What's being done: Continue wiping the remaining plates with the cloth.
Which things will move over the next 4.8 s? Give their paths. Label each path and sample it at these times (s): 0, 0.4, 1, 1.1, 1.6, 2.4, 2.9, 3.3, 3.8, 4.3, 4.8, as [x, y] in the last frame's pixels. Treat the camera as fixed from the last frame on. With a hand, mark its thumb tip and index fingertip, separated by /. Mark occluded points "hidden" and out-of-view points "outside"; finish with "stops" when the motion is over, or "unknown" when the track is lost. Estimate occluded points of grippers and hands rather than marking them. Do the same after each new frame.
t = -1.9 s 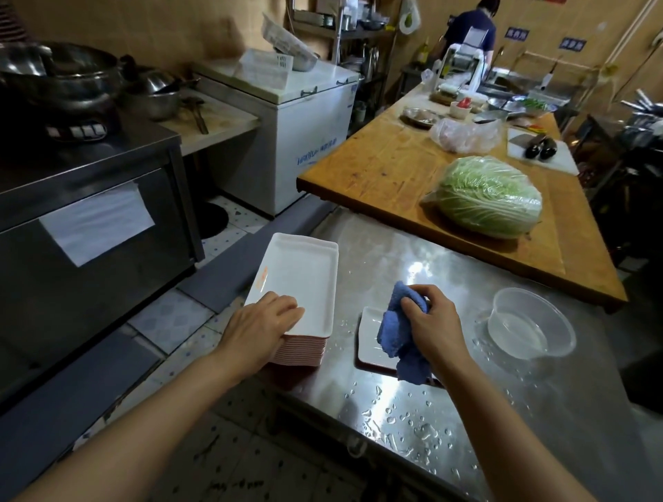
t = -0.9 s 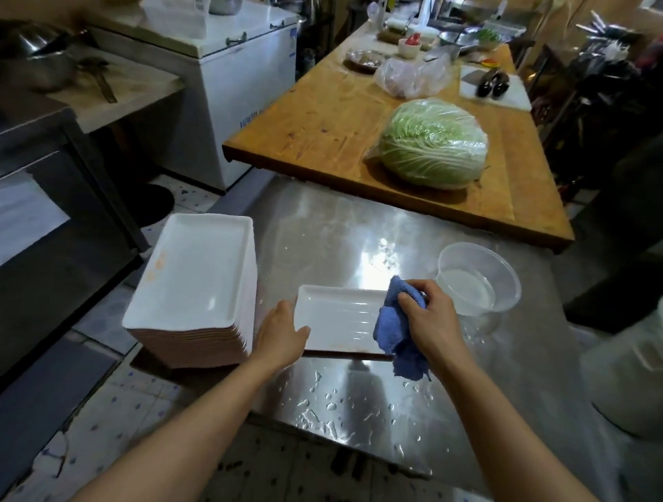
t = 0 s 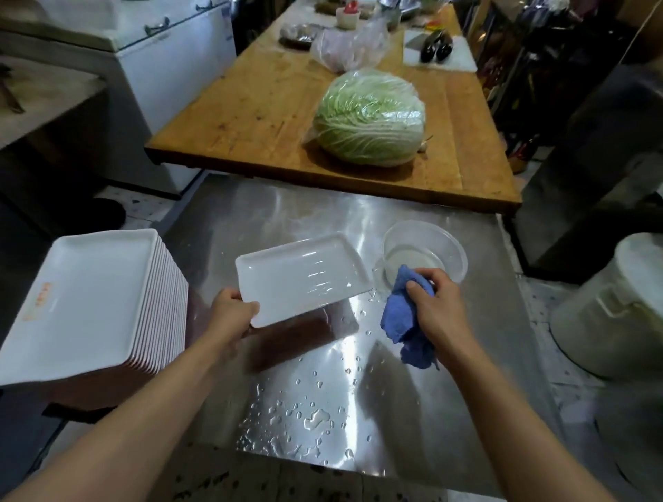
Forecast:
blue cloth: [406, 317] [453, 290] [481, 289] [482, 290] [476, 295] [281, 272] [284, 248] [382, 260] [299, 271] [284, 285] [371, 274]
white rectangular plate with red underside: [304, 279] [370, 212] [436, 191] [437, 192] [414, 211] [346, 270] [313, 283] [300, 275] [322, 261] [300, 255] [291, 254]
left hand: [254, 311]/[253, 298] [318, 225]/[311, 210] [384, 197]/[385, 177] [385, 197]/[387, 176] [351, 221]/[353, 205] [269, 297]/[267, 248] [228, 315]/[226, 260] [219, 300]/[210, 241] [233, 270]/[237, 238] [208, 261]/[226, 241] [196, 258]/[208, 228]
right hand: [411, 279]/[405, 274] [458, 255]/[457, 250] [491, 254]/[490, 249] [492, 256]/[491, 250] [489, 255]/[500, 250] [283, 290]/[268, 248] [296, 261]/[290, 228] [388, 245]/[383, 222] [304, 268]/[283, 247] [231, 312]/[218, 301] [363, 316]/[348, 298]

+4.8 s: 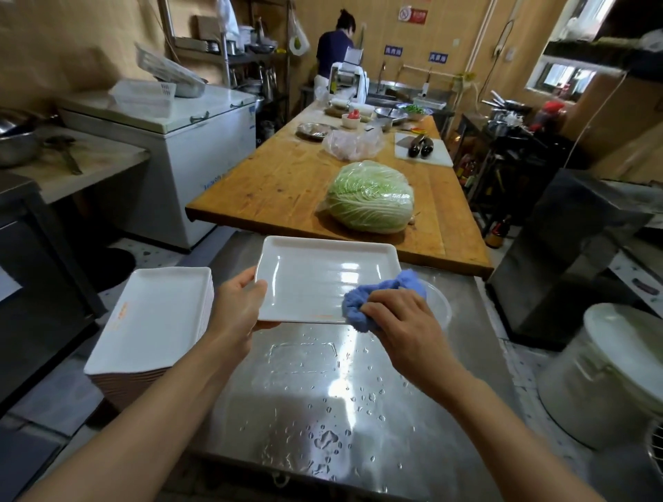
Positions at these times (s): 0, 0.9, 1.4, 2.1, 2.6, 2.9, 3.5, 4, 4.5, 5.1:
blue cloth: [381, 298] [387, 274] [353, 267] [356, 326] [406, 336] [405, 327] [389, 281] [382, 300] [330, 296] [355, 346]
white rectangular plate with red underside: [329, 281] [330, 308] [334, 342] [311, 303] [338, 312] [336, 326] [336, 302] [335, 295] [303, 307] [254, 333]
left hand: [263, 282]/[273, 262] [339, 315]/[336, 309] [347, 327]/[343, 298] [303, 280]/[298, 267] [275, 246]/[291, 259] [313, 293]/[312, 291] [299, 283]/[299, 285] [299, 269]/[306, 281] [242, 274]/[263, 289] [183, 300]/[200, 317]
right hand: [375, 329]/[366, 313] [396, 286]/[383, 262] [346, 265]/[341, 246] [349, 316]/[359, 299] [395, 332]/[401, 305] [399, 331]/[399, 302] [394, 297]/[386, 271] [344, 329]/[344, 299] [288, 297]/[291, 263] [357, 318]/[358, 314]

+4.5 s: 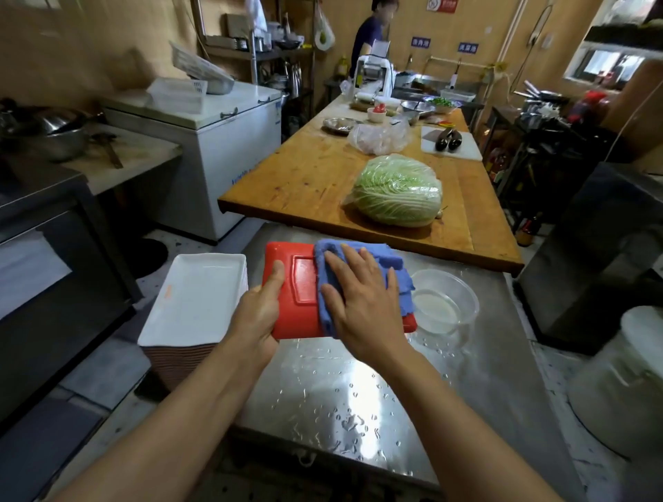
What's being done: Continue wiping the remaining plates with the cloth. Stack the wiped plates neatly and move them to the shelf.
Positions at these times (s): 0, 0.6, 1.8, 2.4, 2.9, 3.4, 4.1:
blue cloth: [363, 282] [386, 330] [449, 420] stops
white rectangular plate with red underside: [337, 291] [291, 314] [368, 351] [259, 338] [183, 291] [197, 297] [203, 299]
left hand: [281, 258]/[299, 273] [228, 280]/[242, 297] [368, 368]/[357, 361] [243, 386]/[247, 389] [129, 355]/[131, 343] [163, 366]/[153, 344] [169, 296]/[192, 301]
right hand: [323, 281]/[326, 249] [389, 303]/[390, 300] [428, 374]/[426, 355] [299, 332]/[294, 330] [228, 295]/[219, 284] [239, 299]/[237, 288] [217, 296]/[232, 296]

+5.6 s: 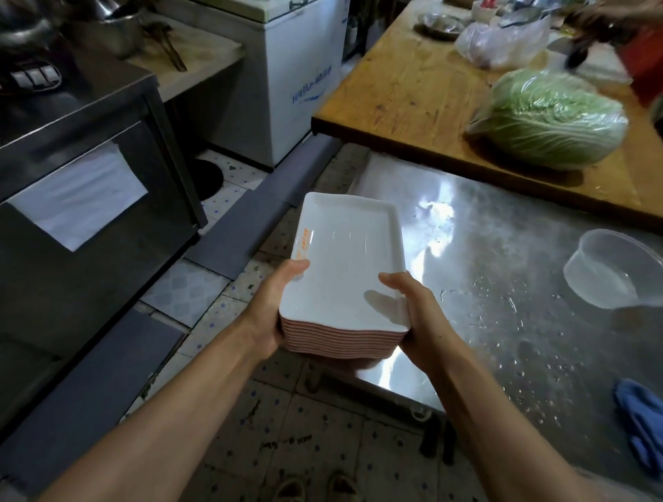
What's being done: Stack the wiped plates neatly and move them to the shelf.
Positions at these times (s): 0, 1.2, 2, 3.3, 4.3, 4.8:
white rectangular plate with red underside: [346, 262] [337, 235] outside outside outside outside
stack of red and white rectangular plates: [345, 282] [338, 251] [56, 6] outside outside outside
left hand: [312, 263]/[333, 264] [284, 279]/[277, 199] [1, 49]/outside outside outside outside
right hand: [378, 281]/[365, 265] [387, 290]/[384, 198] [106, 55]/outside outside outside outside

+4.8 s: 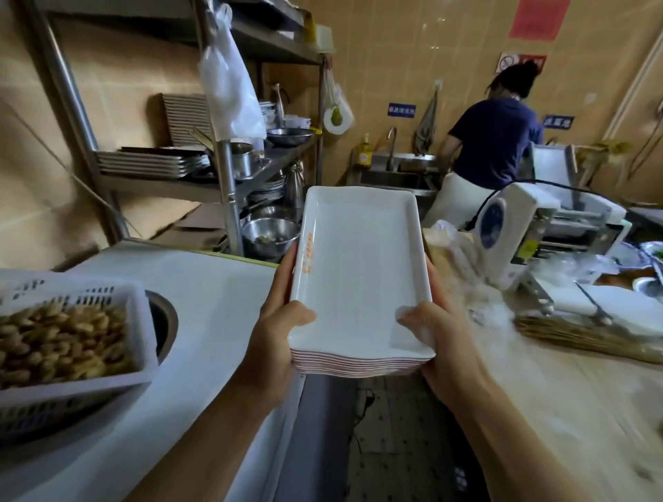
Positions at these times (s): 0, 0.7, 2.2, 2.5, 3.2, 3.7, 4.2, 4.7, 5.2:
white rectangular plate with red underside: [362, 271] [363, 170] [306, 121] [288, 110] [258, 105] stops
stack of red and white rectangular plates: [362, 285] [364, 176] [308, 125] [292, 115] [264, 113] [261, 115] stops
left hand: [313, 312]/[310, 241] [347, 187]/[343, 159] [304, 131]/[294, 115] [288, 119]/[276, 106] [259, 114]/[247, 107] [253, 117]/[244, 112] [250, 117]/[245, 115] [252, 117]/[255, 115] [252, 110]/[245, 115]
right hand: [397, 320]/[401, 243] [381, 186]/[377, 159] [318, 128]/[307, 116] [300, 117]/[288, 109] [264, 113]/[260, 109] [263, 113]/[257, 114] [257, 114]/[254, 116] [271, 135]/[260, 107] [266, 134]/[257, 110]

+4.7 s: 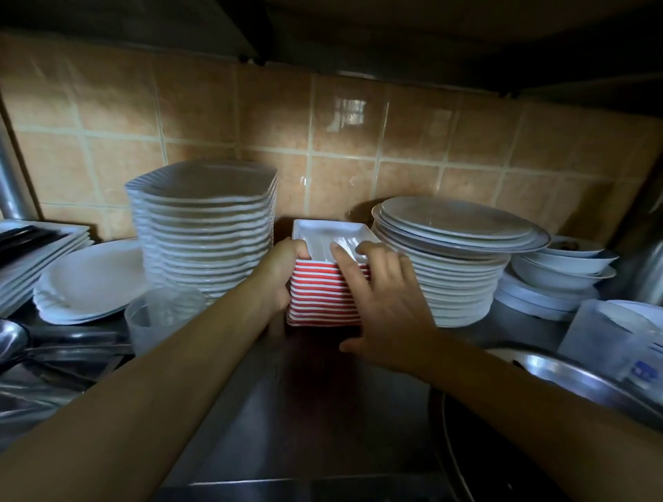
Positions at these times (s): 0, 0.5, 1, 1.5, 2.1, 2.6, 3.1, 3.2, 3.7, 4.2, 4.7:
white rectangular plate with red underside: [335, 241] [333, 241] [332, 242] [331, 230] [332, 229] [335, 228] [317, 242] [317, 242] hidden hidden hidden
left hand: [308, 262]/[319, 259] [313, 242]/[314, 247] [312, 312]/[318, 255] [301, 303]/[313, 256] [307, 300]/[314, 256] [309, 307]/[301, 239] [165, 324]/[110, 235] [50, 364]/outside unknown
right hand: [338, 344]/[336, 243] [356, 325]/[345, 249] [354, 314]/[358, 253] [347, 289]/[349, 246] [350, 270]/[346, 248] [331, 299]/[340, 239] [186, 324]/[200, 240] [76, 369]/[88, 259] unknown

